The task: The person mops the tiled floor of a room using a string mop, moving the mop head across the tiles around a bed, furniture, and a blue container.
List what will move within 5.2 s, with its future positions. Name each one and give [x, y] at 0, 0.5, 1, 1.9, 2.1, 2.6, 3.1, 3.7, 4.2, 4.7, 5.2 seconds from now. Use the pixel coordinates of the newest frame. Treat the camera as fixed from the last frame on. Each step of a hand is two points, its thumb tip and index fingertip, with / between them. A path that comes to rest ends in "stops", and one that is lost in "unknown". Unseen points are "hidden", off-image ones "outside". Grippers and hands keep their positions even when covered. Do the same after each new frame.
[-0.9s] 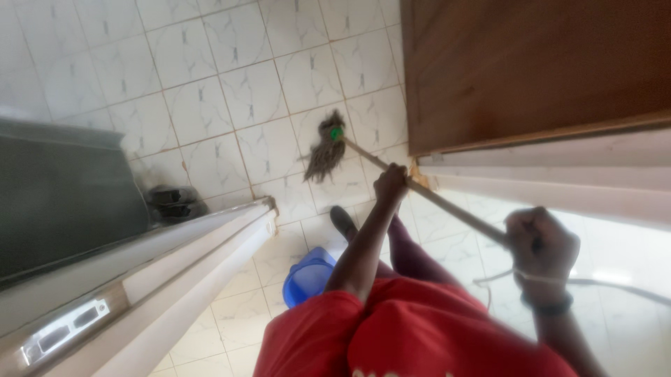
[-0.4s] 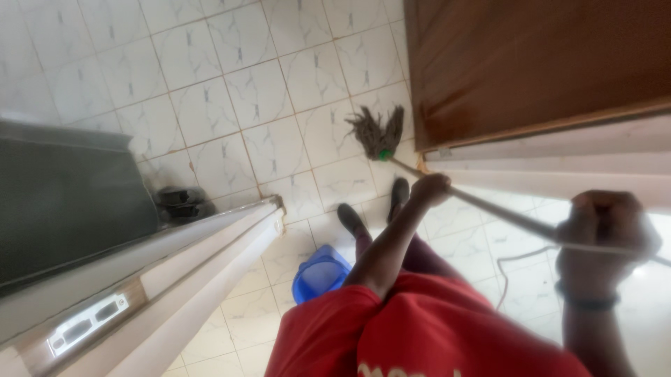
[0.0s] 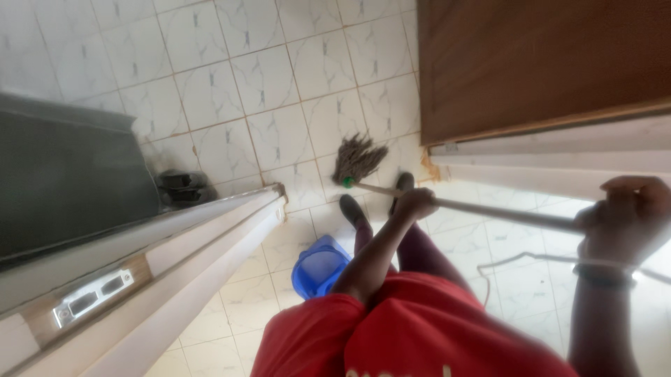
string mop with wooden handle: [390, 192] [326, 240] [328, 261] [335, 282] [359, 243] [447, 186] [466, 205] [380, 256] [384, 245] [450, 215] [418, 243]
left hand: [435, 204]/[428, 206] [368, 227]/[365, 227] [393, 230]/[389, 231] [392, 251]/[383, 249] [421, 226]/[416, 229] [464, 187]/[464, 190] [478, 205]/[470, 205] [414, 240]/[405, 241] [415, 236]/[408, 237] [468, 227]/[464, 230] [454, 237]/[445, 241]
right hand: [620, 186]/[606, 196] [455, 185]/[449, 194] [569, 121]/[555, 137] [528, 144]/[522, 152] [581, 153]/[569, 159] [636, 249]/[626, 243] [667, 214]/[645, 220] [558, 239]/[550, 248] [555, 287]/[545, 293] [585, 322]/[572, 329] [626, 296]/[611, 311]

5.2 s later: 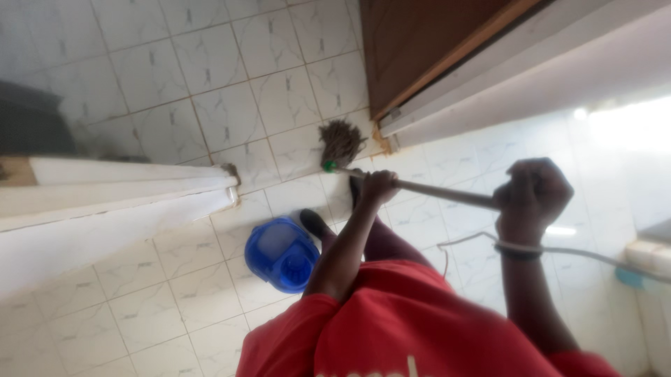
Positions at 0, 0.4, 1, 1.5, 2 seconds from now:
string mop with wooden handle: [358, 175] [325, 190] [268, 215] [284, 236] [234, 304]
left hand: [398, 181]/[391, 187] [366, 186]/[364, 189] [312, 200]/[313, 203] [341, 207]/[335, 211] [284, 264]/[277, 266]
right hand: [523, 160]/[511, 175] [486, 142]/[477, 154] [388, 144]/[389, 157] [509, 99]/[507, 120] [421, 125]/[426, 134]

